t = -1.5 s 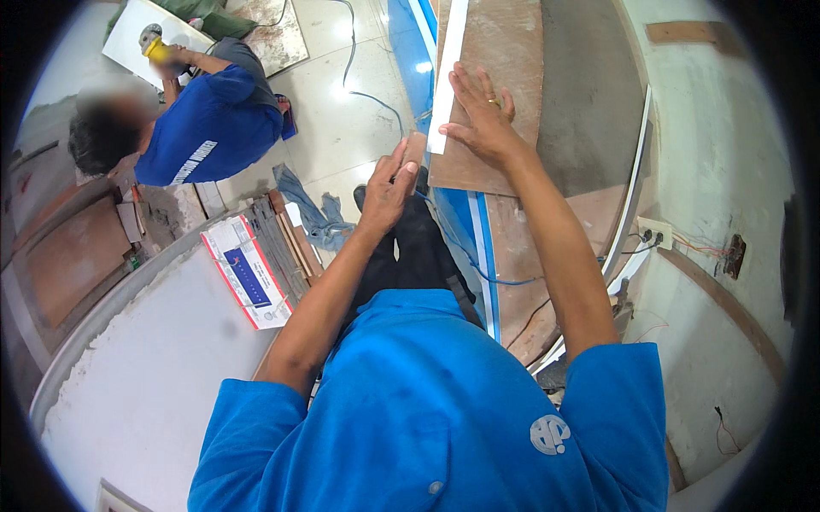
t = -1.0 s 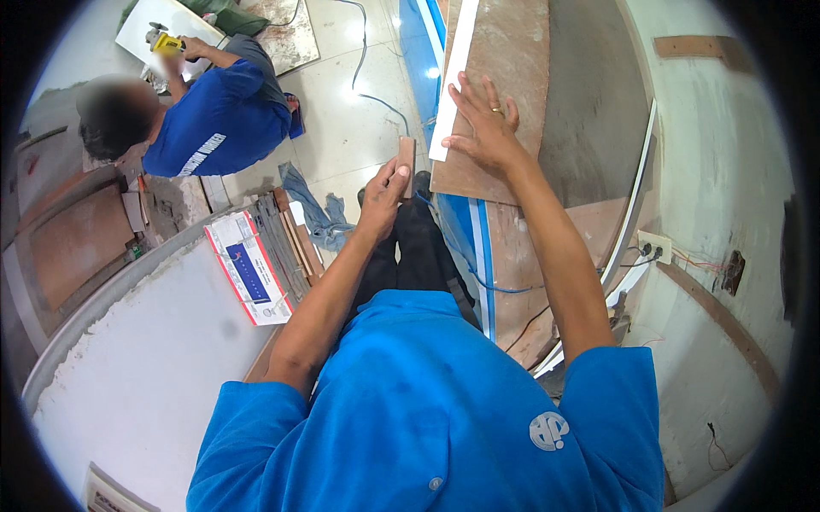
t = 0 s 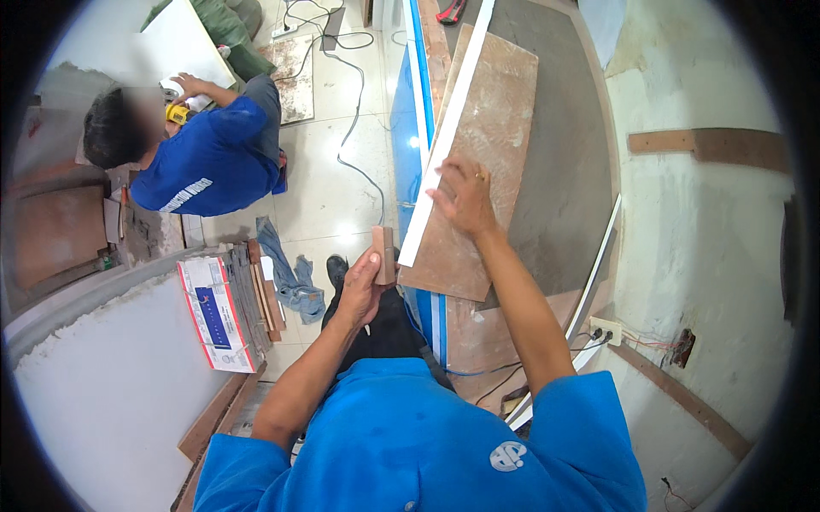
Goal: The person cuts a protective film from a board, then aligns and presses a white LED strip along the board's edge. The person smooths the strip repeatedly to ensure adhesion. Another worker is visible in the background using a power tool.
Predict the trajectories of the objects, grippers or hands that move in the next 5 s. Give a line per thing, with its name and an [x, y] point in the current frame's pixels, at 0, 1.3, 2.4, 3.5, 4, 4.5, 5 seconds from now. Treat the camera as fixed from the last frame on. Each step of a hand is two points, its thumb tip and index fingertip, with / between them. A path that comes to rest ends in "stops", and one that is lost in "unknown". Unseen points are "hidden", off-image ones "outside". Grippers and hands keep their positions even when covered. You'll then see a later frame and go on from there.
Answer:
small brown sanding block: [383, 253] [401, 250] [410, 215] [396, 250] [396, 236] [401, 244] [376, 255]
long white strip: [451, 122] [437, 151] [441, 145] [445, 140] [456, 104] [459, 93] [443, 138]
left hand: [375, 253]/[390, 244] [403, 261]/[391, 241] [409, 229]/[399, 209] [397, 258]/[388, 235] [398, 242]/[390, 222] [402, 253]/[401, 238] [378, 263]/[378, 247]
right hand: [429, 199]/[441, 163] [440, 153]/[447, 122] [429, 230]/[444, 150] [428, 227]/[447, 147] [424, 238]/[447, 154] [421, 232]/[435, 153] [424, 224]/[444, 146]

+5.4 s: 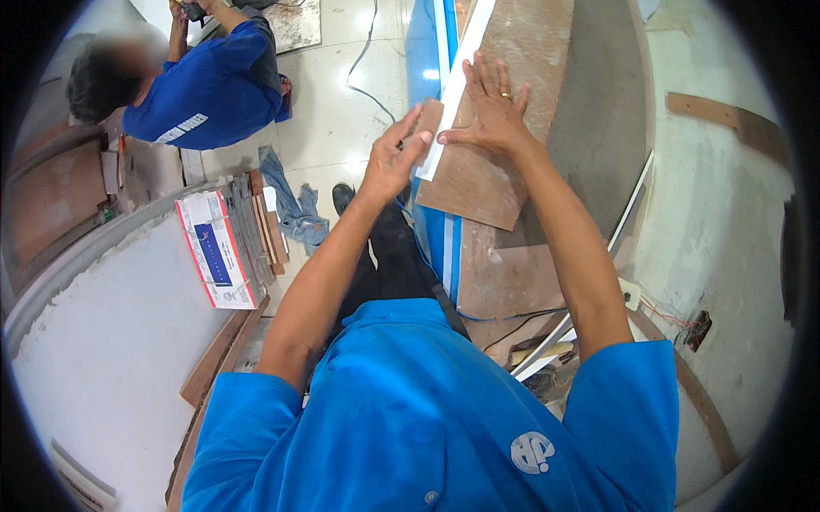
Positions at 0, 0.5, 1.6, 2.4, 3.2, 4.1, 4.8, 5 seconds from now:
small brown sanding block: [428, 123] [425, 130] [437, 86] [412, 174] [410, 167] [426, 119] [419, 143] [414, 146]
long white strip: [464, 61] hidden [461, 65] [487, 14] [476, 38] [459, 69] stops
left hand: [426, 138]/[418, 116] [423, 154]/[412, 126] [438, 104]/[425, 82] [411, 183]/[404, 155] [410, 179]/[404, 144] [430, 128]/[418, 104] [424, 150]/[408, 122] [416, 154]/[404, 128]

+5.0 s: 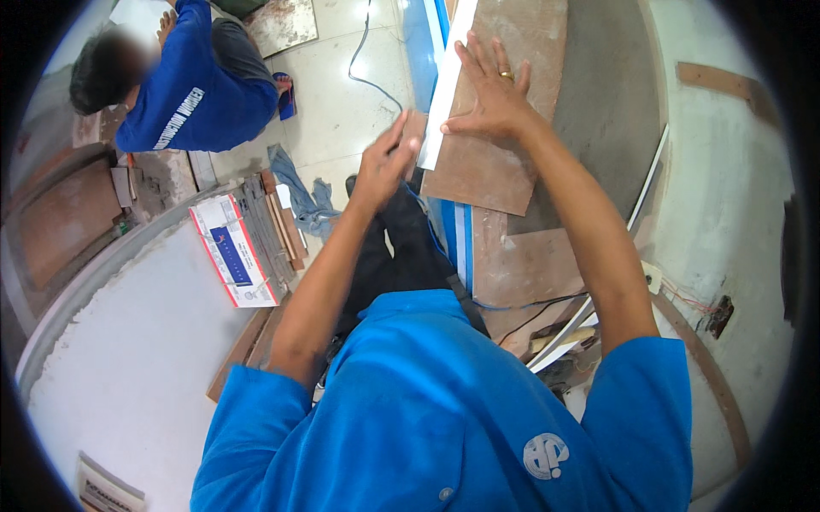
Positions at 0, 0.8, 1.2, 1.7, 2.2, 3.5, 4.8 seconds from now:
small brown sanding block: [414, 133] [417, 126] [416, 121] [417, 129] [379, 159] [410, 140] [406, 133]
long white strip: [455, 54] [450, 60] [450, 61] [459, 53] outside hidden outside
left hand: [416, 142]/[402, 116] [422, 136]/[404, 109] [421, 128]/[404, 105] [419, 138]/[405, 112] [388, 168]/[377, 141] [415, 145]/[403, 117] [409, 135]/[402, 110]

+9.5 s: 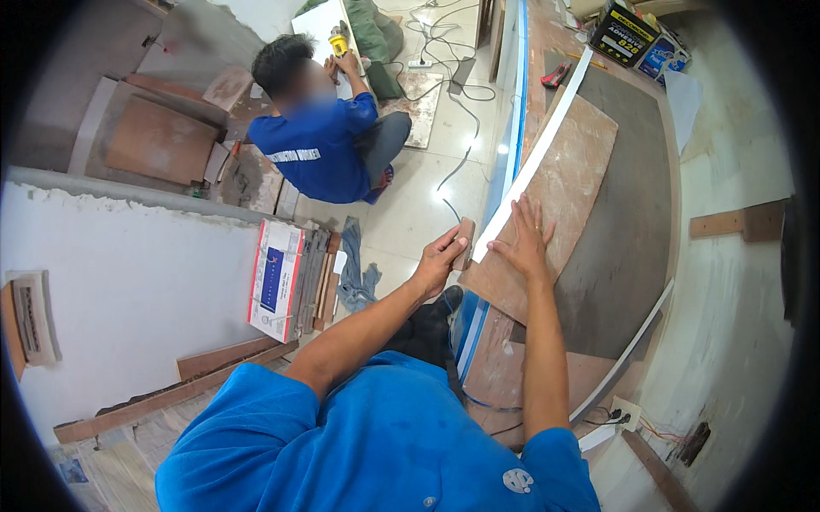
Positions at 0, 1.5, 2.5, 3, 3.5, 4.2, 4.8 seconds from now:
small brown sanding block: [464, 239] [471, 246] [459, 233] [479, 232] [478, 230] [489, 216] [476, 236]
long white strip: [541, 148] [523, 188] stops
left hand: [464, 240]/[465, 227] [471, 253]/[466, 233] [461, 232]/[464, 221] [479, 238]/[473, 220] [478, 234]/[476, 218] [487, 225]/[480, 210] [478, 240]/[474, 222]

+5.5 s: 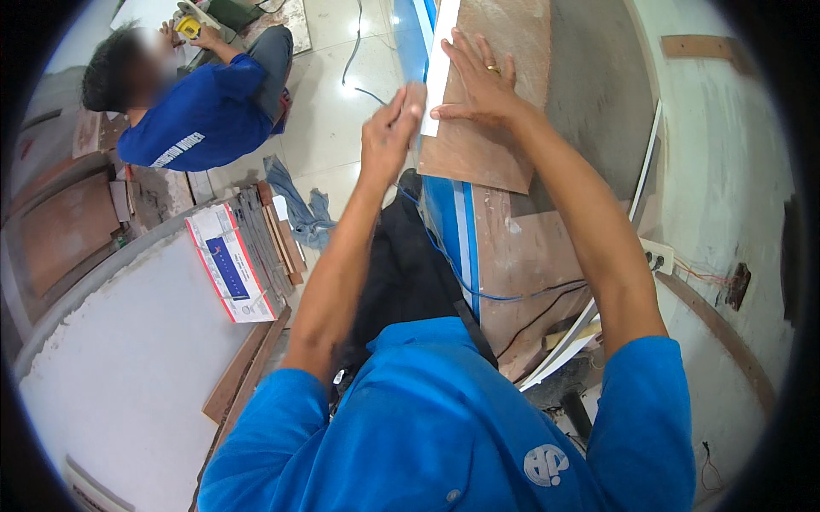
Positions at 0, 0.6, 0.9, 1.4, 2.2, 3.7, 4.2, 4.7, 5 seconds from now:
small brown sanding block: [414, 106] [414, 93] [417, 76] [408, 128] [415, 115] [403, 121] [407, 124] [408, 127] [411, 86]
left hand: [420, 117]/[401, 99] [417, 96]/[401, 78] [421, 80]/[404, 66] [415, 135]/[399, 111] [418, 118]/[400, 94] [409, 125]/[394, 99] [415, 118]/[396, 93] [410, 135]/[394, 108] [418, 96]/[400, 77]

